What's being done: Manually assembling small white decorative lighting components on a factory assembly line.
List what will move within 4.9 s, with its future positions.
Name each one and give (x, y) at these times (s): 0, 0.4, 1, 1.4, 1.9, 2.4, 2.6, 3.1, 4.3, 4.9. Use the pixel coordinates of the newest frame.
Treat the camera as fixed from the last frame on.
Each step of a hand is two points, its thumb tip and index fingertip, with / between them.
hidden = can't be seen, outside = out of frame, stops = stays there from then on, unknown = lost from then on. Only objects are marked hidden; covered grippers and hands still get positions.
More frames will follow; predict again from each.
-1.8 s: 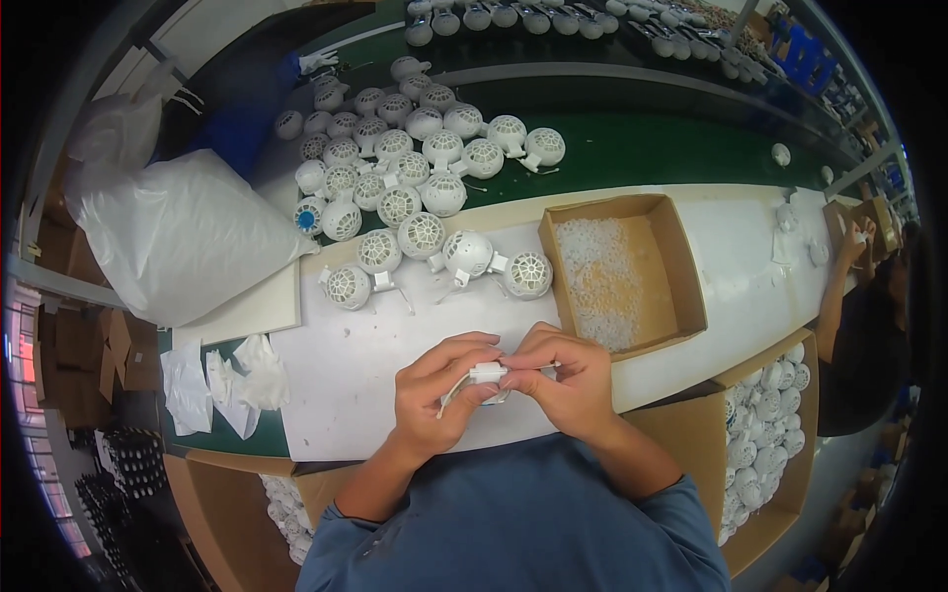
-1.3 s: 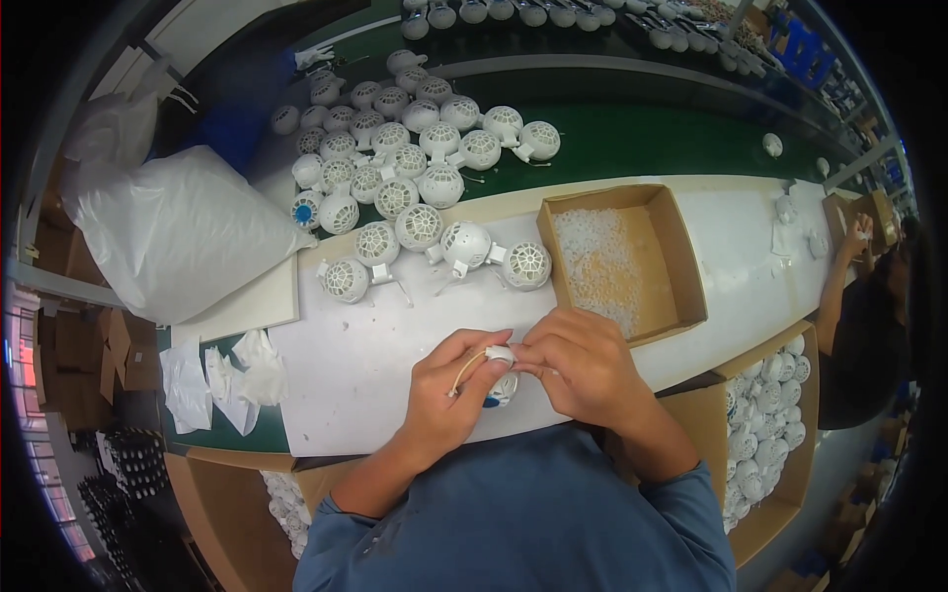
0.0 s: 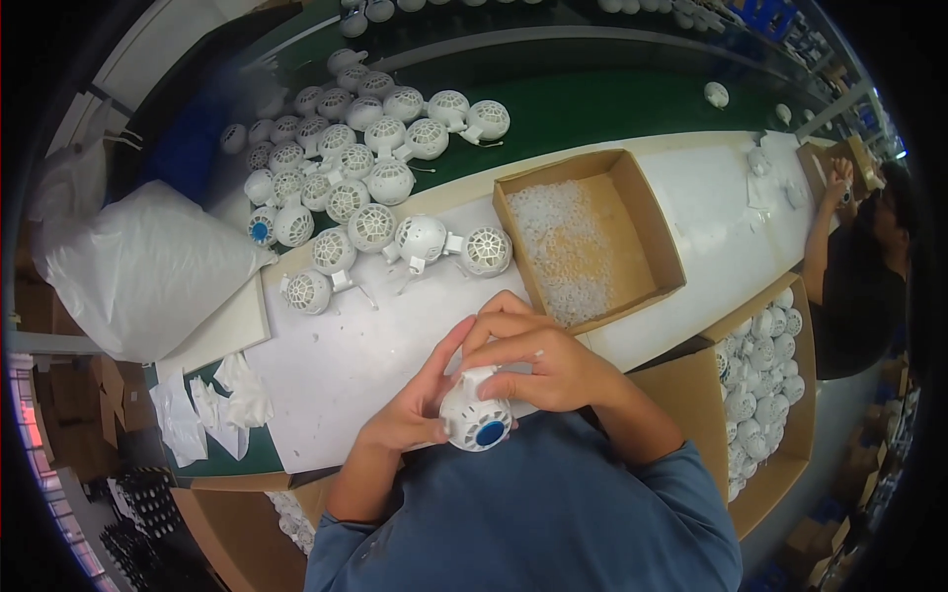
white perforated ball lamp: (477, 413) (438, 379) (451, 360) (454, 359) (470, 369) (467, 409) (467, 403) (333, 456) hidden hidden
white perforated ball lamp: (486, 252) (486, 252) (486, 252) (486, 252) (486, 252) (486, 252) (486, 252) (486, 252) (501, 305) (473, 388)
left hand: (452, 431)/(471, 319) (400, 355)/(418, 338) (434, 333)/(453, 331) (461, 337)/(465, 326) (485, 370)/(451, 288) (460, 366)/(476, 307) (461, 346)/(490, 305) (317, 432)/(315, 392) (513, 304)/(490, 271) (481, 376)/(470, 343)
right hand: (485, 397)/(465, 363) (556, 268)/(561, 255) (551, 267)/(549, 250) (492, 345)/(490, 327) (481, 344)/(480, 331) (498, 356)/(489, 347) (497, 354)/(491, 346) (546, 255)/(544, 236) (547, 266)/(549, 265) (552, 259)/(559, 256)

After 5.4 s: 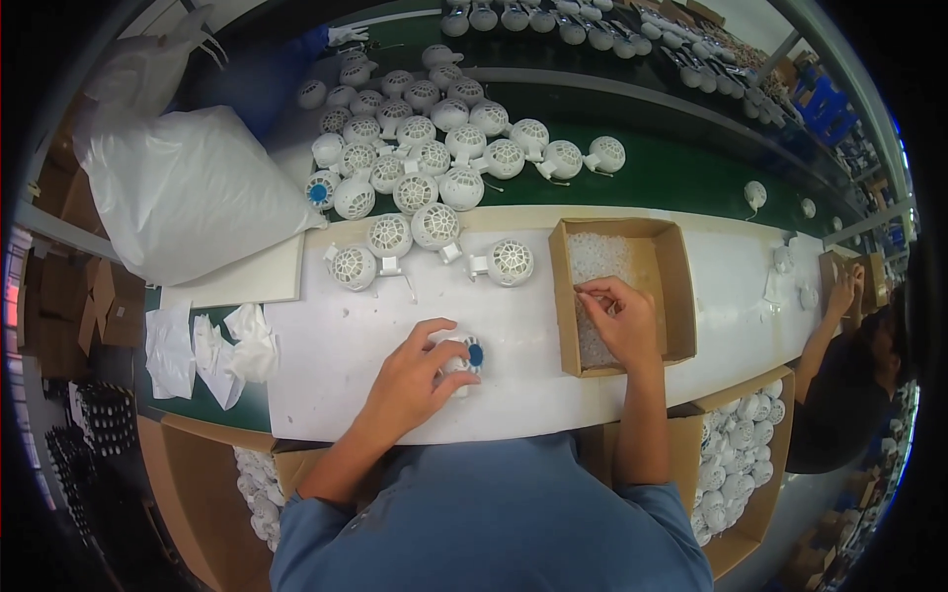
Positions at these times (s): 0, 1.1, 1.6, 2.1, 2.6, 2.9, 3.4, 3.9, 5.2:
white perforated ball lamp: (458, 360) (474, 397) (488, 395) (497, 350) (510, 372) (513, 378) (518, 366) (519, 391) (494, 369)
left hand: (464, 386)/(464, 357) (470, 360)/(500, 371) (473, 360)/(505, 385) (507, 342)/(515, 313) (512, 360)/(545, 305) (509, 359)/(541, 309) (531, 354)/(547, 309) (530, 448)/(550, 334) (494, 324)/(507, 325)
right hand: (581, 296)/(583, 289) (546, 345)/(545, 332) (522, 374)/(522, 359) (526, 367)/(538, 354) (528, 358)/(540, 339) (526, 368)/(537, 353) (555, 358)/(559, 340) (505, 395)/(514, 357) (595, 300)/(600, 294)

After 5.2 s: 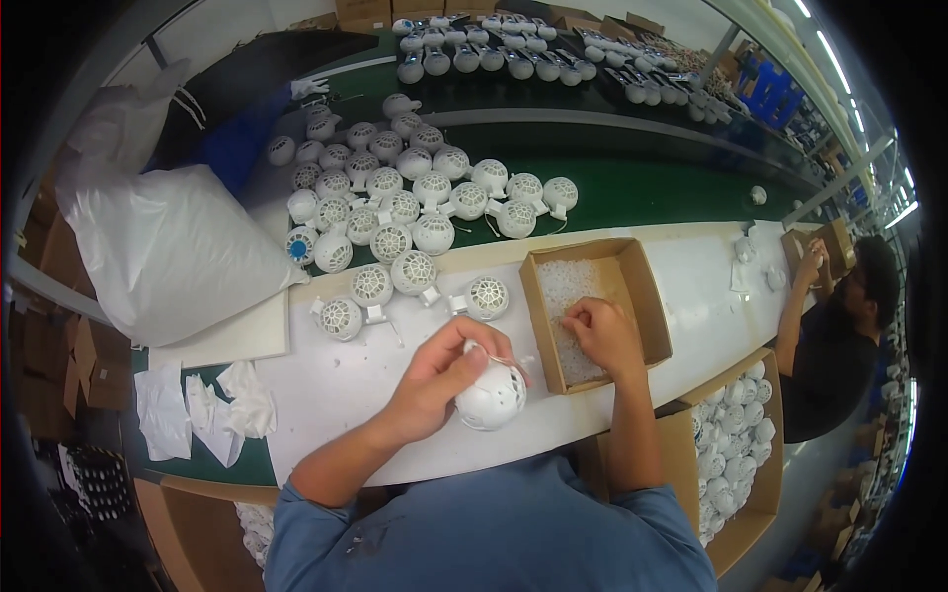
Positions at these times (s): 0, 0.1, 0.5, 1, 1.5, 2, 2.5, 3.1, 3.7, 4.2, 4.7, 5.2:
white perforated ball lamp: (490, 394) (478, 378) (479, 377) (475, 370) (493, 387) (489, 413) (445, 406) hidden hidden hidden hidden hidden
white perforated ball lamp: (486, 297) (486, 297) (486, 297) (486, 297) (486, 297) (486, 297) (486, 297) (486, 297) (488, 301) (478, 298) (424, 398) (422, 425)
left hand: (483, 355)/(494, 356) (459, 338)/(472, 339) (484, 353)/(487, 349) (491, 356)/(493, 345) (534, 419)/(507, 298) (530, 452)/(525, 333) (479, 448)/(472, 348) (260, 497)/(249, 473) (476, 310)/(508, 296) (502, 305)/(499, 282) (438, 359)/(479, 354) (453, 419)/(484, 427)
right hand: (570, 322)/(574, 316) (578, 312)/(583, 311) (539, 361)/(539, 354) (529, 366)/(529, 349) (512, 366)/(515, 349) (535, 382)/(524, 372) (548, 337)/(546, 319) (560, 319)/(562, 315) (554, 308)/(556, 303) (553, 309)/(555, 299) (534, 328)/(534, 313) (513, 367)/(507, 349)

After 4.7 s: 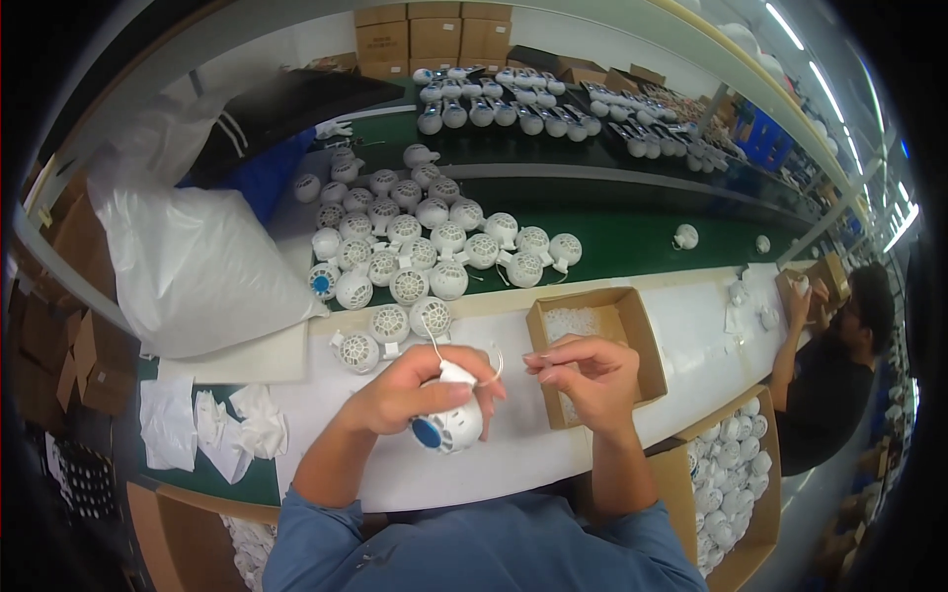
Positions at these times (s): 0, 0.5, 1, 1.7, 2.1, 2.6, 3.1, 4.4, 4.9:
white perforated ball lamp: (447, 419) (445, 443) (451, 431) (487, 382) (509, 398) (519, 424) (520, 431) (533, 420) (513, 413)
left hand: (460, 386)/(495, 384) (470, 442)/(496, 451) (474, 424)/(491, 433) (508, 376)/(503, 366) (519, 397)/(529, 369) (526, 419)/(548, 358) (546, 429)/(550, 348) (547, 450)/(558, 373) (525, 405)/(541, 386)
right hand: (542, 366)/(542, 352) (524, 398)/(518, 383) (521, 437)/(522, 419) (525, 408)/(541, 395) (524, 398)/(537, 383) (538, 410)/(540, 402) (547, 415)/(548, 408) (528, 420)/(526, 395) (592, 354)/(590, 342)

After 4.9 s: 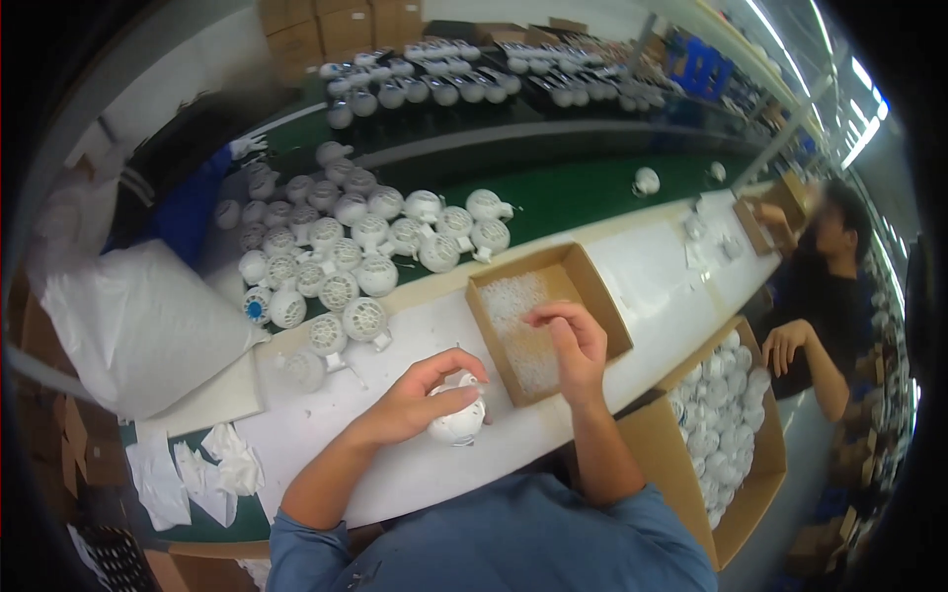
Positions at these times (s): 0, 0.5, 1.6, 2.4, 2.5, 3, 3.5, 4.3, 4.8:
white perforated ball lamp: (456, 413) (420, 355) (371, 359) (427, 409) (434, 407) (247, 550) hidden hidden hidden
white perforated ball lamp: (364, 320) (364, 320) (364, 320) (364, 320) (364, 320) (364, 320) (364, 320) (426, 360) (419, 372)
left hand: (471, 399)/(486, 373) (438, 326)/(443, 318) (401, 344)/(391, 325) (446, 370)/(447, 329) (456, 379)/(444, 337) (240, 526)/(235, 515) (318, 393)/(333, 367) (400, 329)/(411, 334) (407, 345)/(417, 349)
right hand: (534, 329)/(530, 317) (539, 330)/(543, 325) (441, 347)/(438, 338) (461, 374)/(460, 372) (465, 378)/(463, 373) (514, 344)/(512, 339) stops

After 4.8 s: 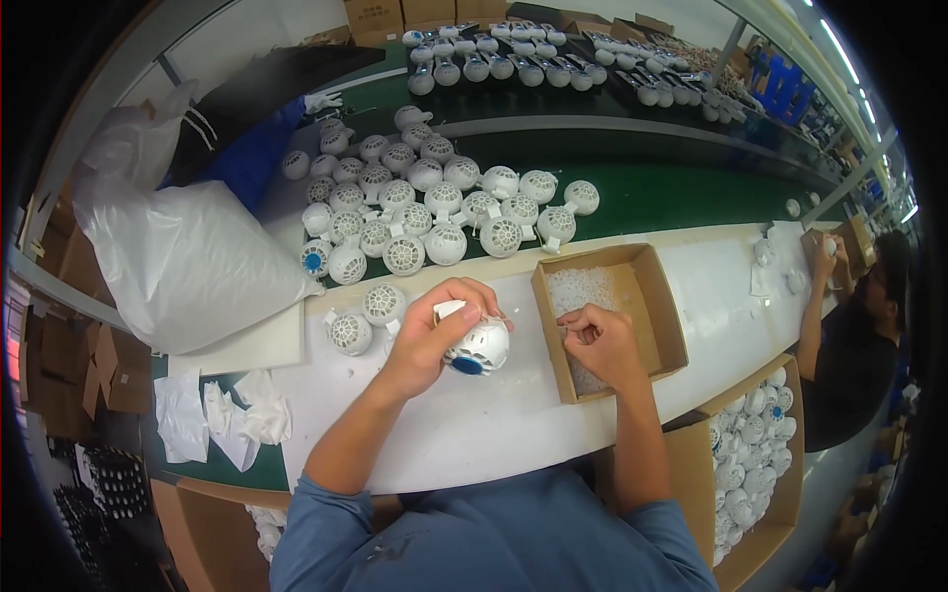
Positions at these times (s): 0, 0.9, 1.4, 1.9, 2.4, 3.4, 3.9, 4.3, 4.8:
white perforated ball lamp: (476, 342) (485, 365) (485, 349) (510, 377) (505, 405) (494, 355) (507, 371) (507, 364) (516, 366)
left hand: (471, 310)/(480, 317) (494, 341)/(499, 345) (505, 343)/(505, 332) (531, 386)/(535, 300) (522, 365)/(544, 335) (488, 310)/(519, 279) (514, 341)/(537, 305) (516, 340)/(534, 302) (532, 363)/(536, 299)
right hand: (567, 334)/(568, 326) (527, 360)/(528, 344) (535, 364)/(537, 348) (527, 365)/(528, 354) (542, 373)/(541, 368) (590, 321)/(591, 317) (547, 367)/(548, 352) (534, 377)/(538, 360) (547, 348)/(549, 335)

